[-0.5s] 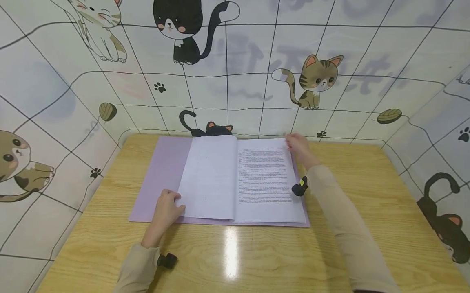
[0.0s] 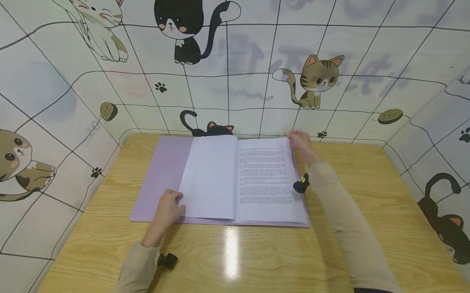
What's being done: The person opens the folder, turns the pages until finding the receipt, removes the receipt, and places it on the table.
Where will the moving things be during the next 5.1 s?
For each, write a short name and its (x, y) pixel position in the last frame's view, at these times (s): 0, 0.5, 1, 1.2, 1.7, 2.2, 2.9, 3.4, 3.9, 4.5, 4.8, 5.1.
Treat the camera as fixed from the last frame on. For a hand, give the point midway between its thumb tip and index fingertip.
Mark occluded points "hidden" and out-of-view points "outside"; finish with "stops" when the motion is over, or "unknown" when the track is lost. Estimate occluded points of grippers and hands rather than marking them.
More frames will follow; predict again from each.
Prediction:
white sheet with small printed text: (267, 178) (266, 178) (266, 177) (267, 176) (267, 175) (267, 174) (266, 173) (264, 171) (260, 170) (255, 169) stops
left hand: (184, 202) (185, 202) (185, 203) (185, 203) (185, 202) (185, 203) (185, 203) (185, 202) (186, 202) (193, 200) (201, 199) (209, 199)
right hand: (294, 133) (294, 132) (290, 138) (289, 141) (286, 147) (283, 154) (282, 157) (277, 153) (269, 150) (261, 146) (258, 144) (255, 143)

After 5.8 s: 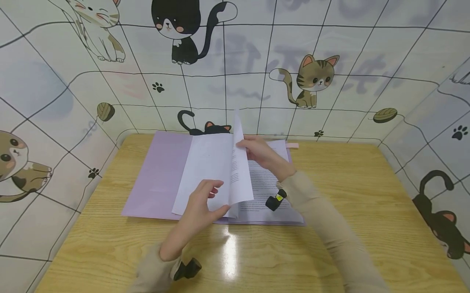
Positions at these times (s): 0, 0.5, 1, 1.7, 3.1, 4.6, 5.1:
white sheet with small printed text: (239, 167) (233, 166) (228, 166) (215, 169) (208, 175) stops
left hand: (228, 196) (233, 194) (221, 190) (196, 186) (187, 202) stops
right hand: (238, 143) (232, 144) (229, 146) (235, 150) (271, 146) (291, 130) (291, 129)

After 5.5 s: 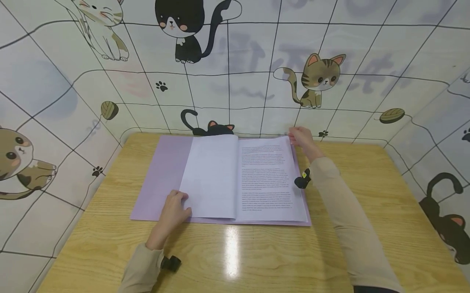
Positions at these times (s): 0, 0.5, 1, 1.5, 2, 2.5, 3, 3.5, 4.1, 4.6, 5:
white sheet with small printed text: (268, 178) (268, 178) (268, 178) (268, 177) (268, 174) (267, 172) (266, 171) (264, 170) (258, 169) (253, 167) (248, 167)
right hand: (295, 128) (295, 128) (293, 132) (291, 134) (288, 140) (284, 144) (280, 146) (277, 149) (267, 150) (254, 149) (247, 148)

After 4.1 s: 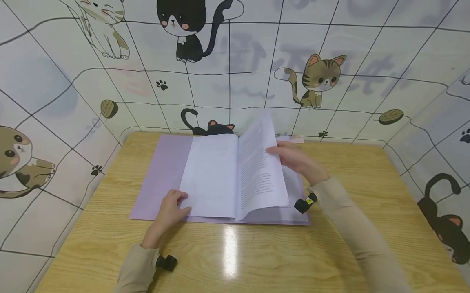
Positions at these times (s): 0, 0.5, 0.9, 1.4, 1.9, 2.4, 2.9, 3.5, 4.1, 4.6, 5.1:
white sheet with small printed text: (258, 168) (254, 167) (249, 166) (240, 166) (232, 166) (227, 165) (222, 171) (213, 170) (211, 172) stops
left hand: (191, 204) (195, 200) (205, 197) (220, 198) (230, 194) (225, 190) (208, 188) (191, 190) (185, 193) (185, 195) (186, 201)
right hand: (267, 150) (255, 148) (248, 148) (239, 149) (230, 151) (226, 154) (229, 153) (240, 153) (260, 148) (275, 146) (286, 143)

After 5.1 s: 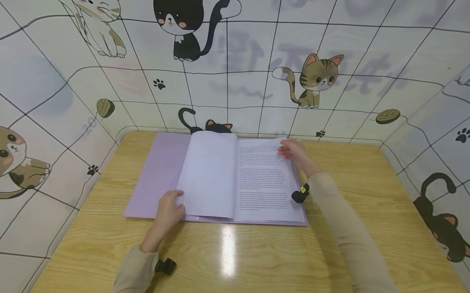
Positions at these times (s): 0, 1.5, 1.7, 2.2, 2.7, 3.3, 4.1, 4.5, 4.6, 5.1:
white sheet with small printed text: (266, 179) (265, 176) (265, 176) (265, 174) (264, 172) (263, 169) (259, 170) (256, 169) (255, 169) (248, 168)
right hand: (284, 142) (289, 139) (289, 138) (288, 138) (286, 141) (282, 144) (272, 148) (267, 147) (265, 147) (255, 146)

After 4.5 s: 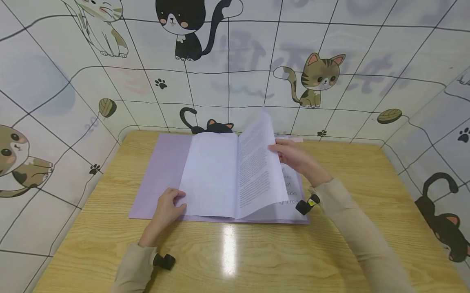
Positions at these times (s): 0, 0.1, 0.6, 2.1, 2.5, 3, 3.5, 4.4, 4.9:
white sheet with small printed text: (259, 168) (258, 168) (251, 167) (226, 166) (222, 168) (219, 173) (218, 173) (213, 174) (210, 173)
left hand: (187, 201) (187, 201) (187, 202) (191, 197) (201, 192) (215, 186) (215, 186) (192, 186) (184, 193)
right hand: (269, 147) (267, 146) (256, 145) (224, 146) (218, 148) (212, 154) (210, 156) (209, 156) (224, 156)

